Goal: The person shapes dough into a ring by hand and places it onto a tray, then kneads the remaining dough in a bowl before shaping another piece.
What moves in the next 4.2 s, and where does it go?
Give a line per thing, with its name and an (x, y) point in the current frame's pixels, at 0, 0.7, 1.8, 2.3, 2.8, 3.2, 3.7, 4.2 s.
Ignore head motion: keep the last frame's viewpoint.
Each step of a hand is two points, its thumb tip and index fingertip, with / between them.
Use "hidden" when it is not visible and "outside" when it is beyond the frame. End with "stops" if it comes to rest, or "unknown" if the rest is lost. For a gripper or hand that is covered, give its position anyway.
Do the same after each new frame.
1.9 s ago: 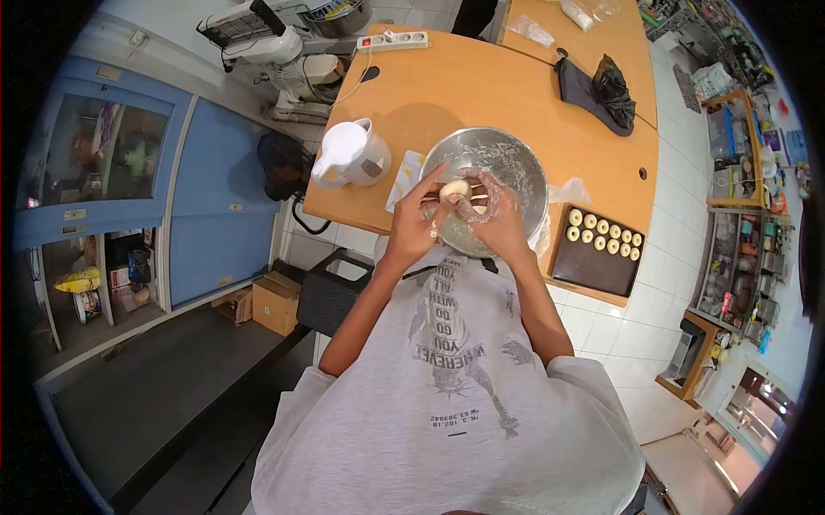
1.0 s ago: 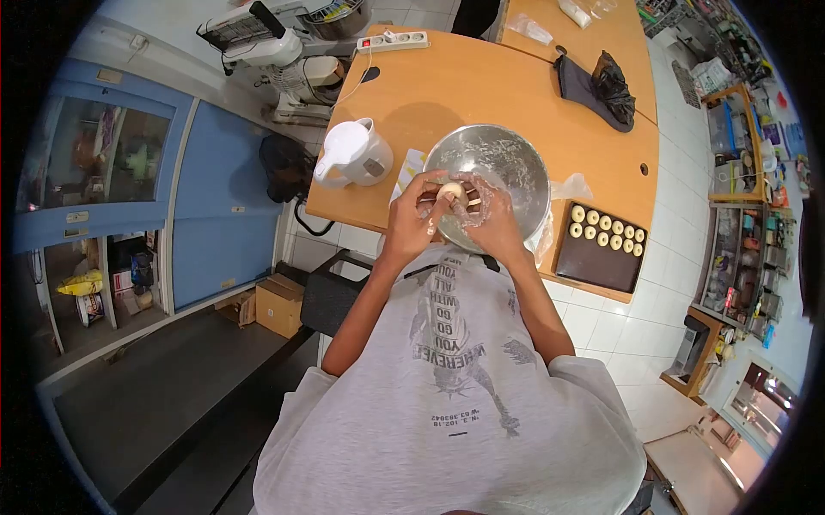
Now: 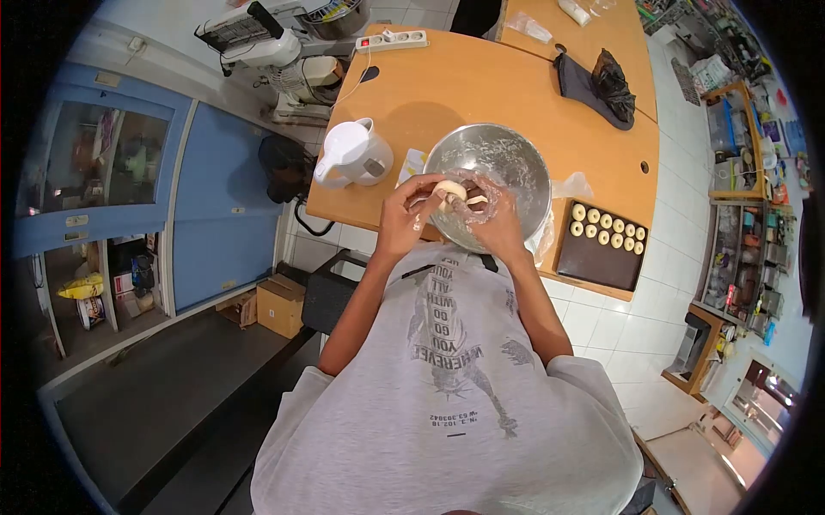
small dough ring: (450, 191) (447, 191) (447, 183) (447, 177) (432, 191) (411, 208) (405, 218) (409, 234)
left hand: (443, 191)/(444, 175) (445, 201)/(441, 175) (438, 189)/(439, 167) (443, 184)/(440, 159) (426, 196)/(423, 167) (410, 219)/(406, 188) (401, 230)/(402, 202) (400, 240)/(403, 218)
right hand: (454, 199)/(457, 175) (452, 198)/(453, 174) (449, 190)/(453, 173) (448, 184)/(453, 167) (435, 197)/(440, 180) (415, 212)/(416, 193) (409, 224)/(413, 203) (414, 239)/(418, 220)

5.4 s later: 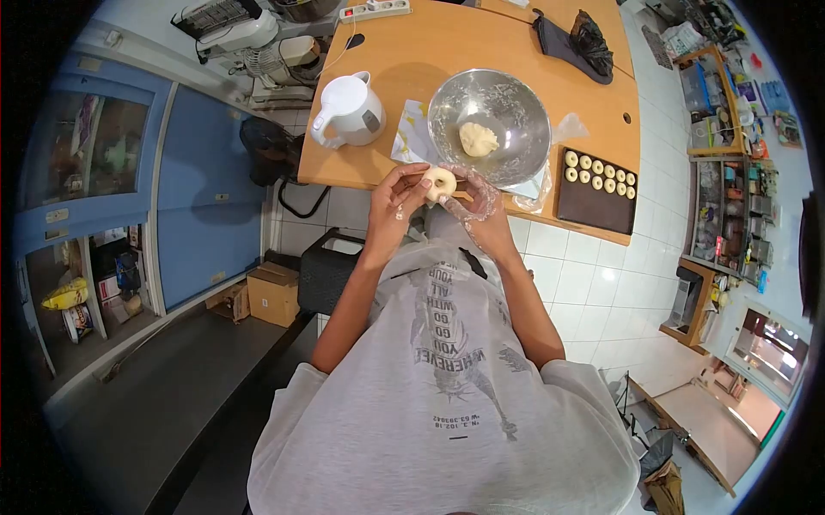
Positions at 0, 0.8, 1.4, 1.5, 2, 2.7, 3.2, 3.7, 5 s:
small dough ring: (440, 183) (476, 179) (576, 198) (592, 200) (647, 215) (645, 206) (648, 213) (635, 216) (628, 207)
left hand: (429, 181)/(430, 165) (467, 183)/(469, 159) (581, 195)/(579, 182) (597, 194)/(596, 182) (649, 211)/(645, 201) (647, 205)/(641, 197) (649, 211)/(644, 206) (635, 216)/(633, 211) (629, 213)/(621, 206)
right hand: (443, 195)/(445, 165) (481, 185)/(485, 164) (584, 200)/(579, 189) (600, 206)/(596, 194) (661, 218)/(656, 207) (654, 211)/(653, 202) (654, 217)/(654, 208) (640, 215)/(638, 211) (643, 221)/(642, 215)

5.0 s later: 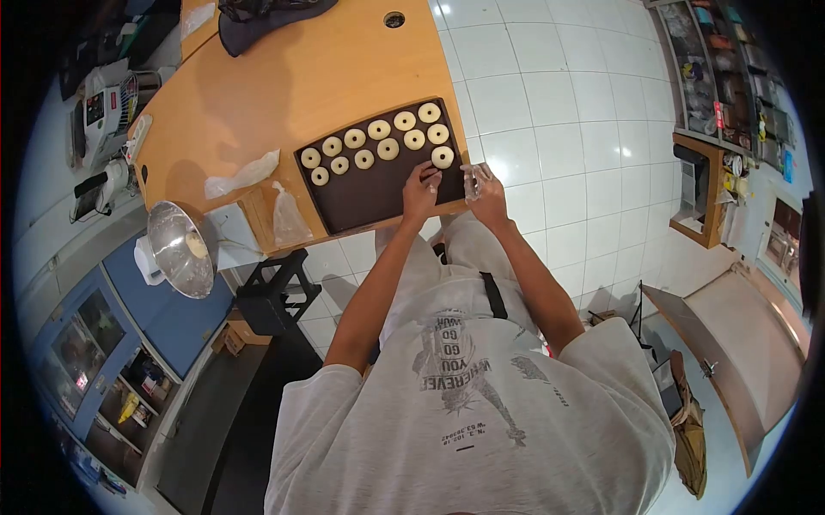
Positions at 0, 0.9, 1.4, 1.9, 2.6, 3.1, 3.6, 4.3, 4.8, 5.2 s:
steel mixing bowl: (181, 250) (181, 250) (181, 250) (181, 250) (181, 250) (182, 249) (191, 242) stops
large dough lump: (195, 245) (195, 245) (195, 245) (195, 245) (195, 247) (214, 229) (210, 222) (207, 248) (214, 242) (212, 218)
left hand: (439, 171)/(431, 161) (439, 171)/(435, 161) (427, 179)/(423, 168) (332, 239)/(340, 227) (203, 320)/(209, 308) (156, 272)/(147, 267) (165, 267)/(150, 256) (171, 267)/(156, 250) (156, 254)/(159, 242) (152, 256)/(158, 243)
right hand: (469, 173)/(466, 164) (448, 174)/(453, 155) (453, 185)/(455, 167) (382, 203)/(376, 193) (182, 268)/(170, 258) (190, 251)/(187, 236) (182, 240)/(188, 230) (193, 283)/(186, 263) (187, 257)/(190, 244) (182, 230)/(187, 223)

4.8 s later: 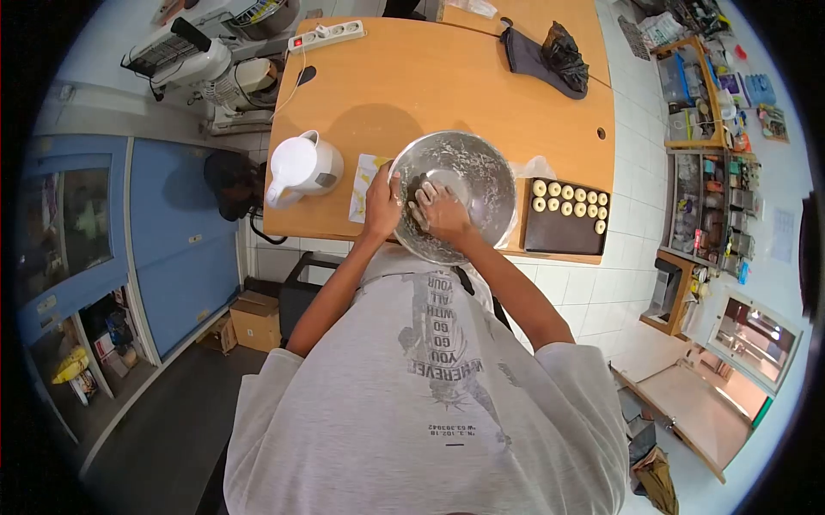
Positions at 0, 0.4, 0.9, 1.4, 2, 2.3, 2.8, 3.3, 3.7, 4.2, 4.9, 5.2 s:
large dough lump: (425, 205) (432, 180) (438, 191) (441, 188) (441, 178) (439, 188) (430, 206) (439, 180) (435, 200) stops
left hand: (395, 169)/(395, 158) (398, 167)/(399, 159) (397, 163)/(399, 155) (397, 164)/(399, 159) (399, 164)/(400, 161) (397, 165)/(400, 160) (397, 164)/(397, 158) (394, 163)/(394, 155) (391, 161)/(390, 150) (390, 162)/(388, 145) (429, 211)/(435, 181) (429, 205)/(436, 179)
right hand: (413, 200)/(419, 190) (422, 169)/(425, 166) (441, 204)/(434, 186) (429, 180)/(443, 168) (430, 166)/(437, 166) (422, 191)/(436, 169) (417, 205)/(421, 191) (431, 167)/(431, 162) (441, 210)/(441, 183) (443, 212)/(446, 185) (443, 202)/(448, 188) (446, 209)/(451, 196)

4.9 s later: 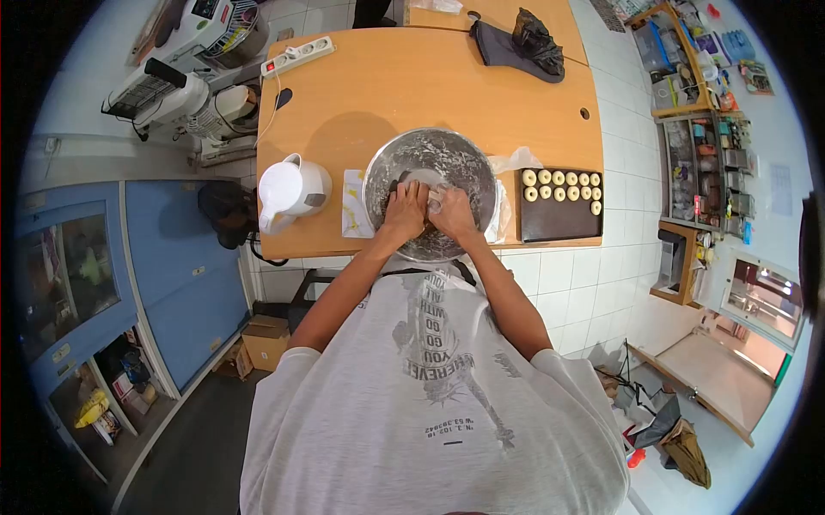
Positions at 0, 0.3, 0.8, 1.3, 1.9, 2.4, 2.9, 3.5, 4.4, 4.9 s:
left hand: (420, 217)/(421, 186) (419, 211)/(423, 184) (421, 207)/(424, 181) (424, 215)/(422, 178) (427, 206)/(436, 184) (429, 206)/(430, 180) (428, 208)/(438, 176) (434, 207)/(441, 181) (425, 204)/(436, 179) (426, 204)/(438, 179)
right hand: (432, 206)/(435, 191) (436, 213)/(439, 200) (443, 222)/(444, 207) (438, 211)/(441, 188) (443, 209)/(447, 197) (444, 213)/(455, 194) (443, 210)/(444, 187) (443, 214)/(449, 201) (443, 214)/(450, 196) (444, 223)/(453, 206)

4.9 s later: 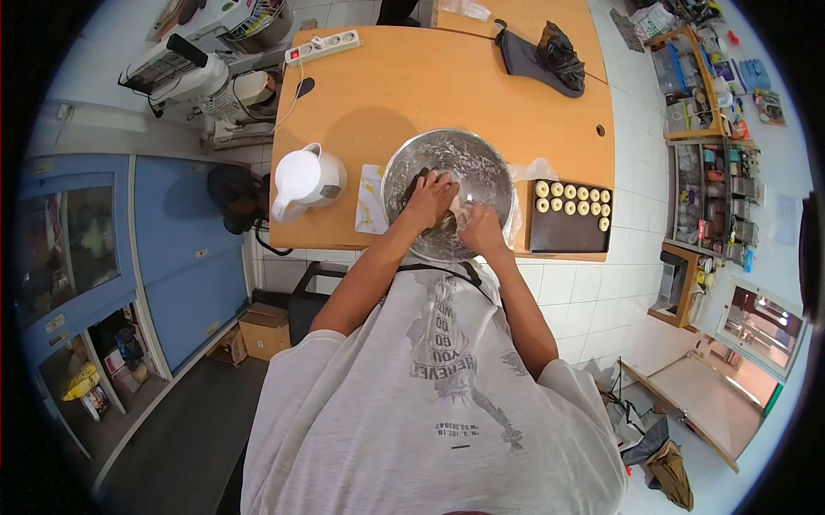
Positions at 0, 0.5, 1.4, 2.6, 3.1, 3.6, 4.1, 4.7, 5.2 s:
small dough piece: hidden hidden hidden hidden hidden hidden hidden (458, 204) (447, 186)
left hand: (441, 206)/(455, 182) (438, 208)/(451, 180) (436, 207)/(452, 185) (438, 209)/(451, 189) (430, 204)/(447, 192) (436, 210)/(448, 189) (433, 209)/(448, 191) (431, 215)/(451, 176) (445, 183)/(446, 177)
right hand: (458, 226)/(468, 210) (471, 210)/(477, 202) (446, 217)/(462, 204) (474, 223)/(481, 197) (457, 223)/(466, 211) (471, 224)/(477, 201) (459, 223)/(464, 207) (467, 218)/(466, 196) (446, 206)/(454, 182)

